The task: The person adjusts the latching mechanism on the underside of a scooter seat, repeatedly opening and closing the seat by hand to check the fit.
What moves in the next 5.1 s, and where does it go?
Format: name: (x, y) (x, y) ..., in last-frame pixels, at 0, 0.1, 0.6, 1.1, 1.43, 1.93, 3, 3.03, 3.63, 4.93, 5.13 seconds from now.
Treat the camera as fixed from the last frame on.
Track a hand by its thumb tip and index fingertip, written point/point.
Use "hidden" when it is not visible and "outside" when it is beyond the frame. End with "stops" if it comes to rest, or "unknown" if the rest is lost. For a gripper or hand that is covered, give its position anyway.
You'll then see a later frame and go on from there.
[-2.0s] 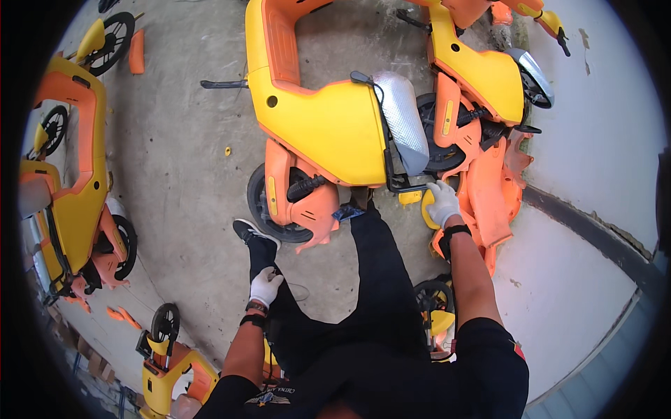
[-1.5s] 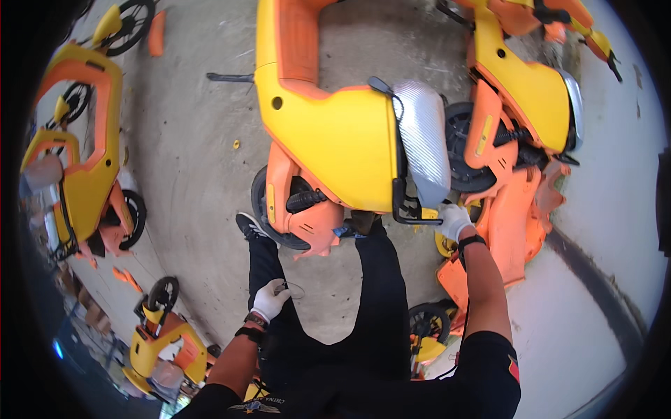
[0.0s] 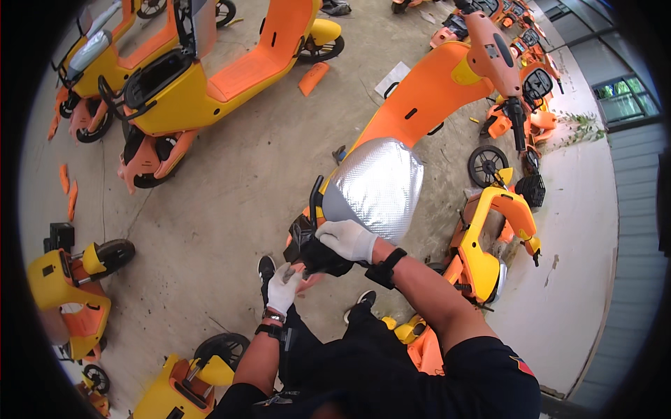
yellow and orange scooter with silver seat cover: (386, 157) (400, 148) (424, 160) (426, 178) (420, 166) (416, 165) (382, 143) (382, 142) (388, 153) (395, 144) (403, 144)
left hand: (300, 277)/(291, 267) (311, 274)/(301, 259) (361, 267)/(342, 237) (358, 255)/(354, 246) (326, 219)/(322, 216) (314, 204)/(302, 203) (193, 123)/(185, 113) (190, 106)/(183, 96) outside outside outside
right hand: (325, 239)/(321, 237) (327, 238)/(324, 234) (333, 223)/(329, 210) (371, 255)/(368, 254) (343, 233)/(338, 232) (339, 225)/(338, 226) (355, 244)/(358, 243) (355, 243)/(357, 243) (361, 270)/(360, 268) (342, 253)/(342, 251) (341, 250)/(342, 250)

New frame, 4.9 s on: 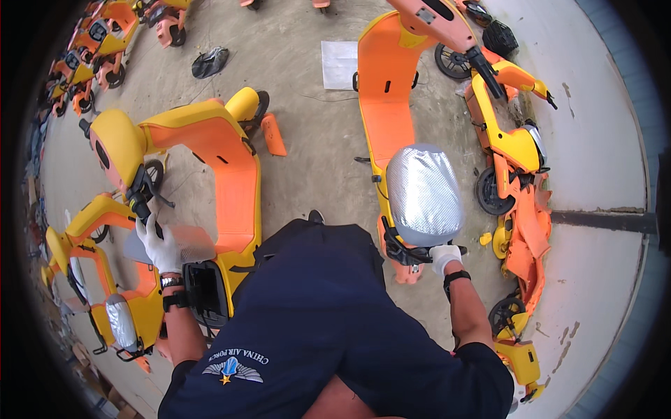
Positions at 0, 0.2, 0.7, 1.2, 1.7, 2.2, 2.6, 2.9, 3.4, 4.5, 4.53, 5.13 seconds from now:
yellow and orange scooter with silver seat cover: (404, 152) (406, 148) (401, 153) (409, 150) (418, 145) (423, 145) (417, 143) (413, 128) (414, 132) (423, 164) stops
left hand: (163, 226)/(154, 212) (170, 211)/(158, 197) outside (353, 68)/(339, 63) (405, 88)/(395, 87) (403, 74)/(394, 73) (415, 189)/(421, 164) (436, 179)/(432, 151) (421, 188)/(403, 165) (462, 242)/(458, 243) (461, 240)/(457, 242) (477, 187)/(472, 188)
right hand: (440, 262)/(437, 258) (438, 259)/(437, 256) (432, 267)/(433, 267) (429, 273)/(429, 273) (433, 262)/(435, 264) (439, 269)/(443, 255) (357, 330)/(363, 327) (362, 365)/(363, 364) (408, 389)/(407, 387) (541, 260)/(538, 262) (547, 248)/(544, 251) (565, 213)/(564, 216)

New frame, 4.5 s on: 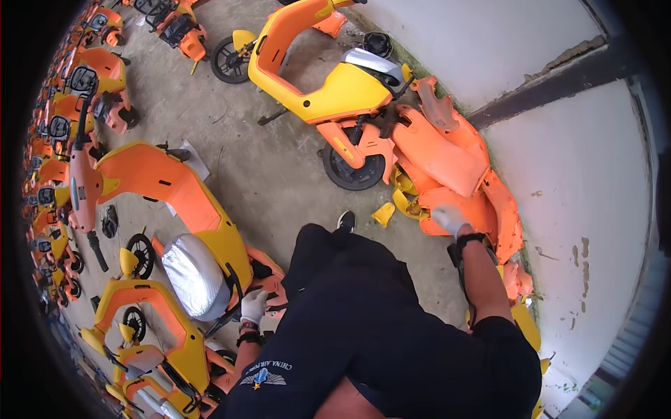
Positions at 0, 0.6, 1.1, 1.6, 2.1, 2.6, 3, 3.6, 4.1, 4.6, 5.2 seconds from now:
yellow and orange scooter with silver seat cover: (330, 96) (330, 96) (330, 96) (335, 111) (331, 107) (338, 112) (339, 117) (319, 117) (281, 110) (272, 105) (268, 102)
left hand: (265, 292)/(267, 294) (270, 216)/(270, 217) (339, 169)/(322, 172) (354, 153)/(330, 156) (346, 150)/(324, 155) (350, 161)/(328, 166) (351, 162)/(329, 167) (334, 175)/(321, 181) (299, 180)/(307, 182) (289, 135)/(275, 141) (178, 30)/(166, 13)
right hand: (435, 215)/(436, 218) (451, 138)/(455, 140) (445, 81)/(445, 89) (435, 81)/(433, 86) (428, 79)/(429, 83) (434, 92)/(437, 96) (437, 94)/(439, 99) (401, 103)/(402, 109) (364, 148)/(361, 155) (327, 163)/(319, 163) (323, 159)/(315, 163)

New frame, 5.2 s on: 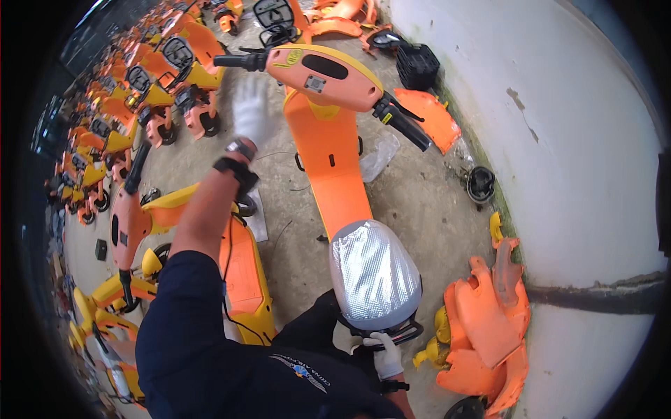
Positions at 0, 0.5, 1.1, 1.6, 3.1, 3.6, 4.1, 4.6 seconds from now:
yellow and orange scooter with silver seat cover: (351, 225) (354, 221) (364, 219) (383, 241) (314, 330) stops
left hand: (277, 111)/(267, 80) (266, 112)/(257, 99) (263, 159)/(249, 148) (302, 212)/(289, 198) (312, 407)/(312, 407) outside outside outside
right hand: (384, 335)/(375, 334) (401, 330)/(402, 338) (420, 329)/(422, 331) (441, 332)/(438, 334) (442, 356)/(444, 359) (413, 355)/(414, 351) (351, 393)/(351, 391) (263, 405)/(266, 406)

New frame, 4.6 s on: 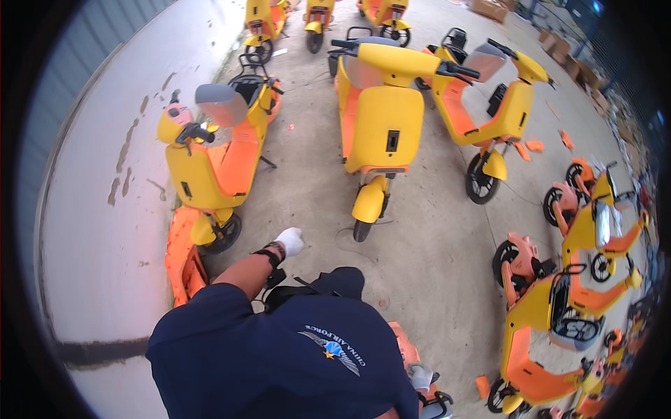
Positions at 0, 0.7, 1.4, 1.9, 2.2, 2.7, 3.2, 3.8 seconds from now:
left hand: (303, 243)/(303, 241) (369, 205)/(367, 205) (422, 182)/(414, 186) (475, 162)/(471, 159) (543, 162)/(541, 163) (606, 233)/(601, 245) (611, 242)/(604, 243) (623, 193)/(621, 196)
right hand: (415, 367)/(412, 365) (461, 325)/(457, 326) (486, 312)/(483, 315) (554, 246)/(552, 248) (570, 234)/(567, 239) (602, 280)/(598, 285) (612, 284)/(607, 290) (626, 231)/(625, 234)

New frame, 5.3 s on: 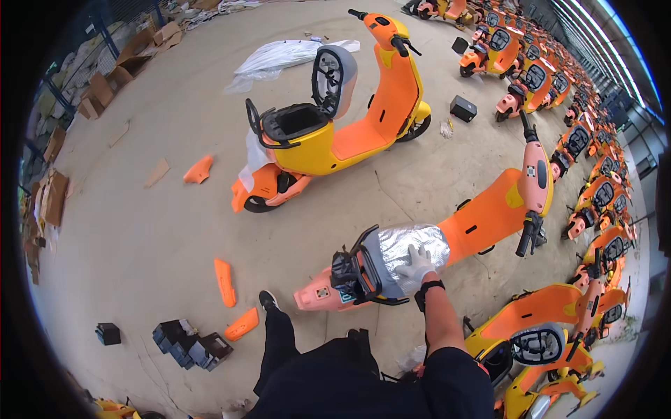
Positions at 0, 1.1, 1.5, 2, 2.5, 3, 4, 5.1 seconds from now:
left hand: (244, 403)/(245, 403) (156, 296)/(157, 296) (147, 265)/(148, 265) (132, 225)/(133, 226) (141, 177)/(143, 179) (155, 122)/(156, 126) (233, 44)/(231, 47) (294, 24)/(292, 26)
right hand: (401, 269)/(414, 247) (269, 239)/(275, 246) (237, 179)/(243, 185) (216, 184)/(223, 191) (208, 171)/(210, 180) (236, 102)/(241, 108) (284, 70)/(282, 77) (361, 54)/(359, 58)

